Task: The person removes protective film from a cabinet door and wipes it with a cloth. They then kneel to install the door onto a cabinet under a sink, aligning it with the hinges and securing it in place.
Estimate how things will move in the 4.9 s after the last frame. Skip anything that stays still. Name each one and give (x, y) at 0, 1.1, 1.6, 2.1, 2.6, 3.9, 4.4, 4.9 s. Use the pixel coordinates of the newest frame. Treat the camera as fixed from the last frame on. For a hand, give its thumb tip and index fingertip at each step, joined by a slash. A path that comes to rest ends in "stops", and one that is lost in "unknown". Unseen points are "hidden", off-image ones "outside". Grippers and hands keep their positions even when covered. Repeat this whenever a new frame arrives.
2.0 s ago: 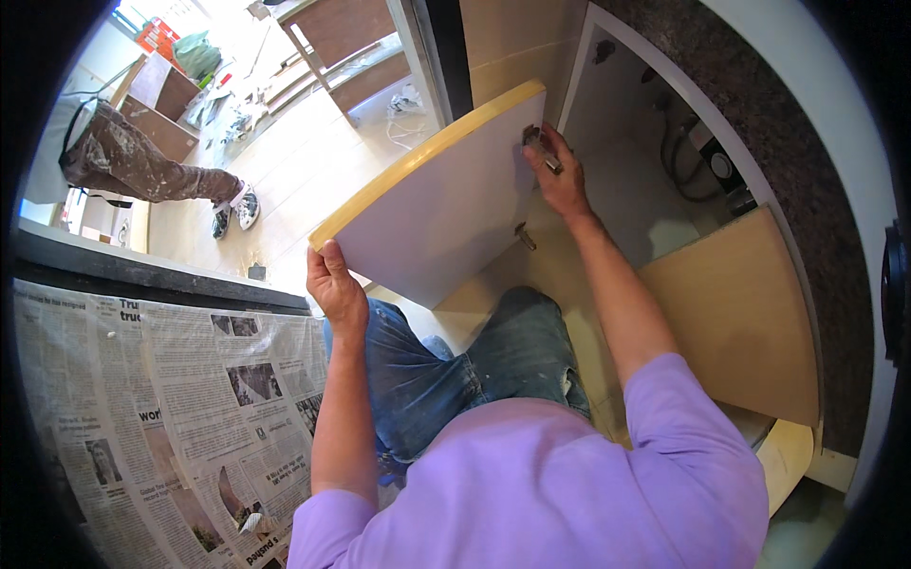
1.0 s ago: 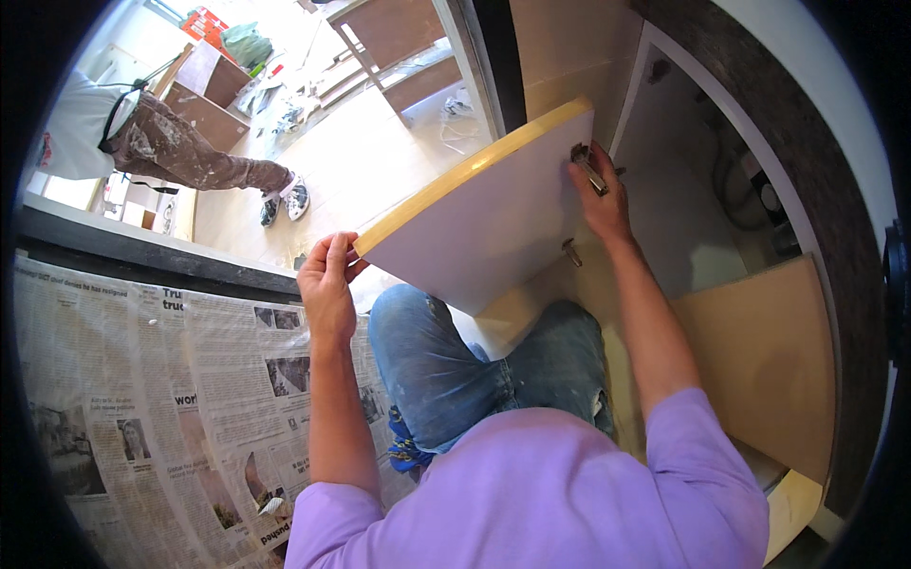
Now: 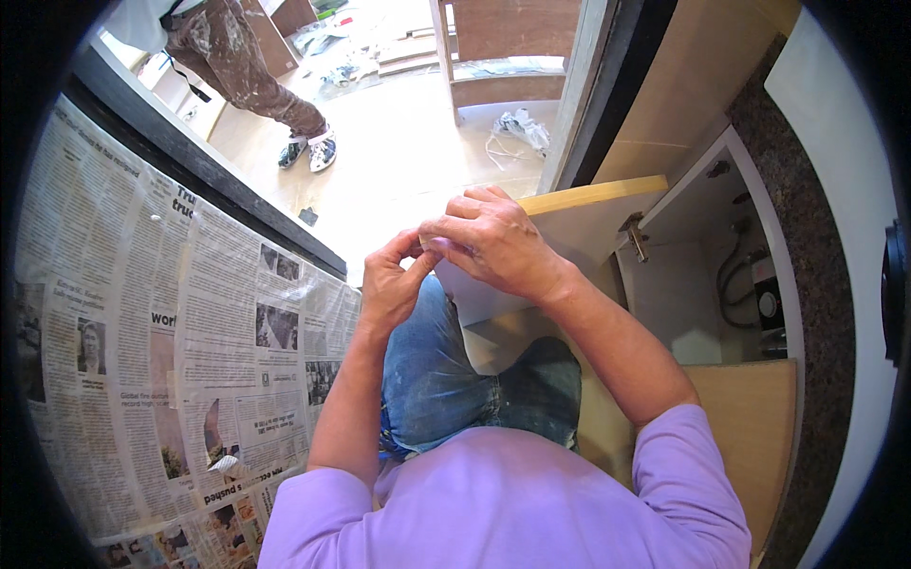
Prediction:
left hand: (439, 251)/(437, 233) (440, 257)/(438, 240) (440, 259)/(436, 240) (441, 258)/(436, 240) (436, 263)/(431, 248) (412, 220)/(418, 226) (426, 242)/(419, 232) (431, 245)/(425, 233)
right hand: (438, 246)/(439, 237) (429, 229)/(429, 218) (433, 205)/(432, 194) (431, 190)/(438, 197) (414, 267)/(409, 258) (460, 247)/(450, 224) (465, 245)/(459, 212) (465, 245)/(459, 207)

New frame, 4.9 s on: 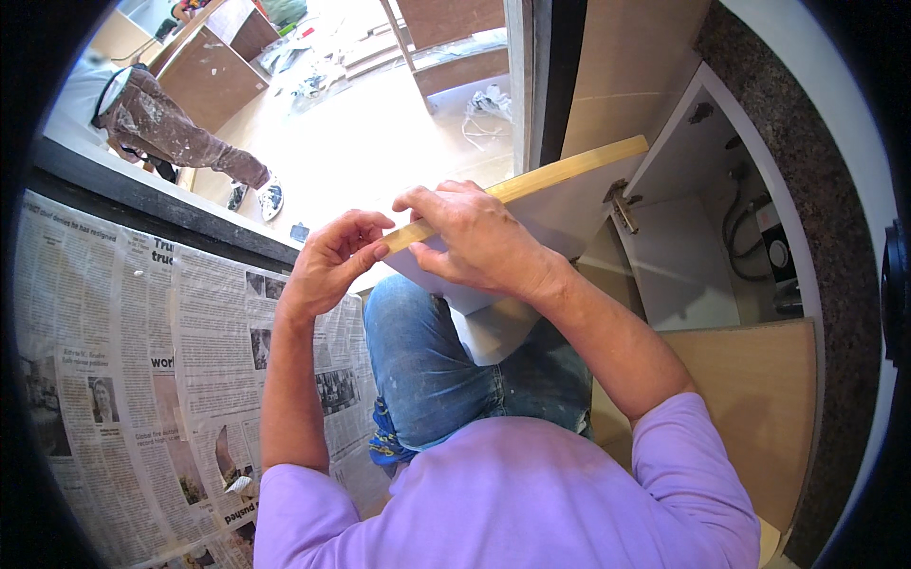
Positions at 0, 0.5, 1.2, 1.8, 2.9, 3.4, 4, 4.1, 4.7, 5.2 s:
white cabinet door with yellow wood edge: (527, 230) (527, 230) (543, 219) (527, 220) (536, 229) (523, 224) (523, 211) (512, 205) (500, 219) (502, 237)
left hand: (389, 248)/(383, 237) (383, 254)/(375, 244) (367, 236)/(366, 239) (359, 239)/(365, 235) (377, 245)/(394, 239) (389, 259)/(391, 237) (431, 237)/(418, 217) (424, 234)/(413, 216) (417, 243)/(404, 225) (414, 265)/(403, 247)
right hand: (421, 242)/(407, 205) (421, 244)/(406, 206) (395, 227)/(401, 222) (638, 140)/(635, 133) (649, 136)/(630, 146) (631, 163)/(620, 166) (617, 206)/(617, 179) (611, 197)/(608, 174) (567, 276)/(590, 246) (571, 285)/(579, 254)

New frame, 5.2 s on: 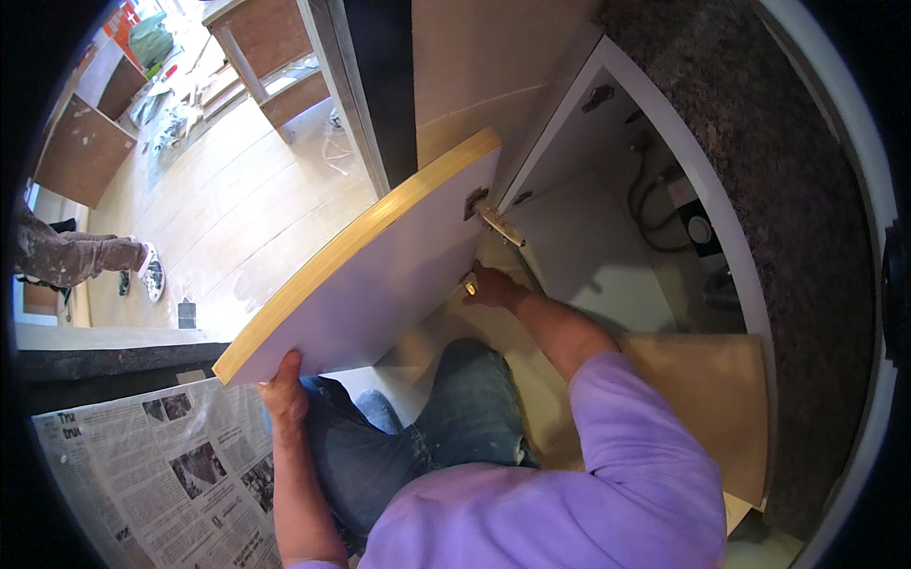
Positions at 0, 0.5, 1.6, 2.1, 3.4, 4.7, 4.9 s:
white cabinet door with yellow wood edge: (382, 277) (388, 279) (389, 271) (439, 200) (456, 176) stops
left hand: (290, 353)/(275, 331) (291, 359)/(277, 334) (294, 335)/(283, 306) (328, 255)/(330, 234) (361, 229)/(362, 214) (361, 216)/(359, 205) (359, 215)/(356, 206)
right hand: (470, 299)/(473, 262) (492, 243)/(488, 219) (498, 195)/(497, 185) (564, 127)/(566, 129) (584, 103)/(573, 113) (611, 91)/(607, 86) (601, 96)/(599, 90)

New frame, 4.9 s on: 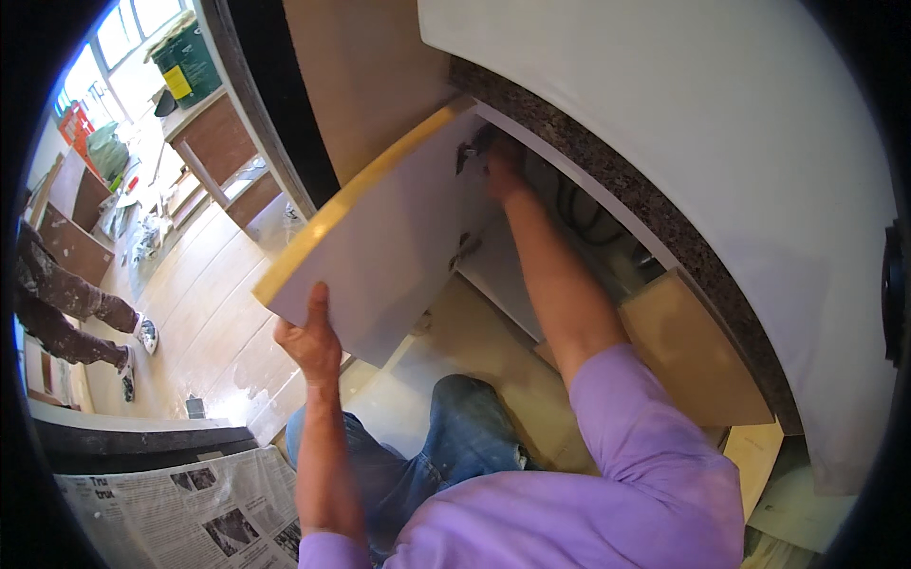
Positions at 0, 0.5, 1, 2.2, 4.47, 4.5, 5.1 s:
white cabinet door with yellow wood edge: (387, 245) (388, 244) (385, 248) (386, 241) (393, 265) stops
left hand: (317, 286)/(315, 281) (327, 314)/(327, 308) (328, 324)/(323, 320) (323, 294)/(320, 287) (325, 317)/(319, 311) stops
right hand: (492, 131)/(490, 126) (512, 99)/(501, 92) (527, 117)/(510, 103) (503, 97)/(498, 89) (454, 254)/(460, 256) (454, 252)/(460, 255) (471, 246)/(467, 247)

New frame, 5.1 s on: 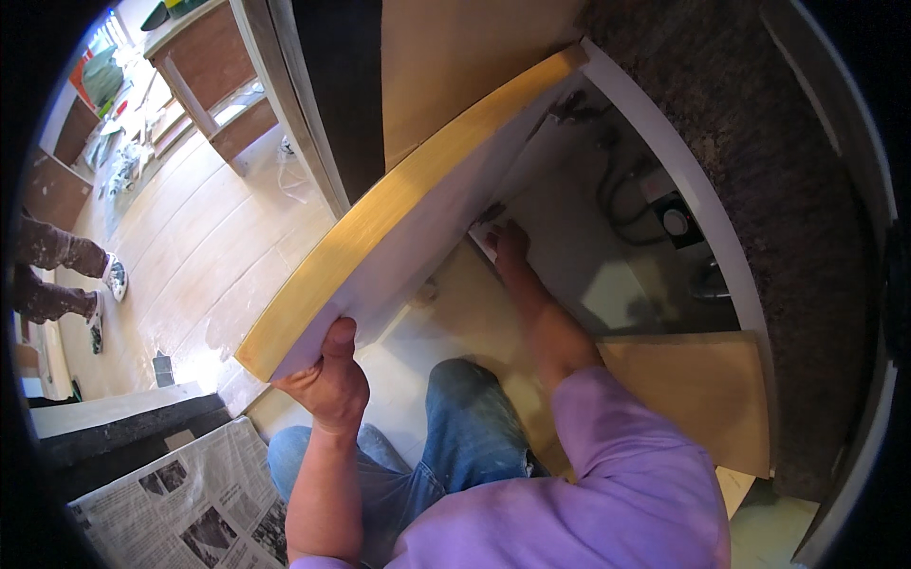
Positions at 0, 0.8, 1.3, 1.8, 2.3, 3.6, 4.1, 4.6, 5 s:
white cabinet door with yellow wood edge: (420, 228) (431, 222) (436, 220) (430, 212) (441, 222) (444, 201) (433, 216) (426, 215) (424, 207)
left hand: (336, 314)/(323, 300) (336, 312)/(330, 296) (353, 323)/(341, 301) (326, 310)/(329, 290) (351, 330)/(343, 300) (370, 292)/(363, 270) (372, 298)/(364, 284) (338, 314)/(338, 290) (340, 267)/(331, 253)
right hand: (503, 216)/(499, 216) (559, 195)/(546, 194) (595, 107)/(571, 121) (588, 109)/(572, 124) (591, 102)/(570, 121) (588, 93)/(575, 92) (590, 83)/(588, 74) (580, 67)/(579, 57) (588, 63)/(585, 55)

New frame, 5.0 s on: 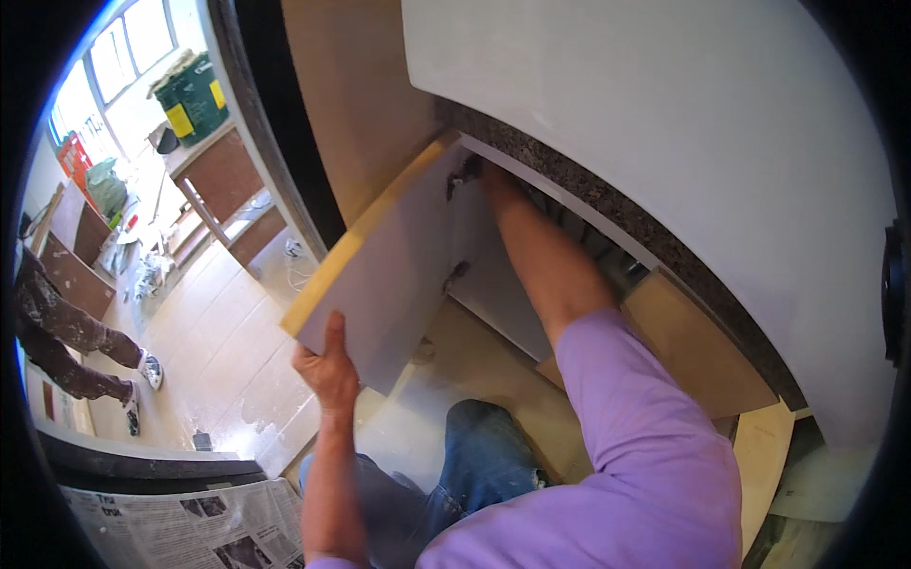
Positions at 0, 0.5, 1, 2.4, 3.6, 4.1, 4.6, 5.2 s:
left hand: (334, 309)/(329, 306) (354, 339)/(345, 330) (342, 338)/(331, 328) (323, 322)/(319, 313) (348, 327)/(343, 320) (343, 333)/(336, 324) (349, 335)/(339, 329) (368, 350)/(357, 342)
right hand: (482, 131)/(482, 124) (484, 142)/(484, 135) (497, 154)/(498, 148) (482, 127)/(487, 124) (481, 166)/(485, 162) (488, 165)/(492, 157) (499, 145)/(494, 141) (477, 175)/(466, 193)

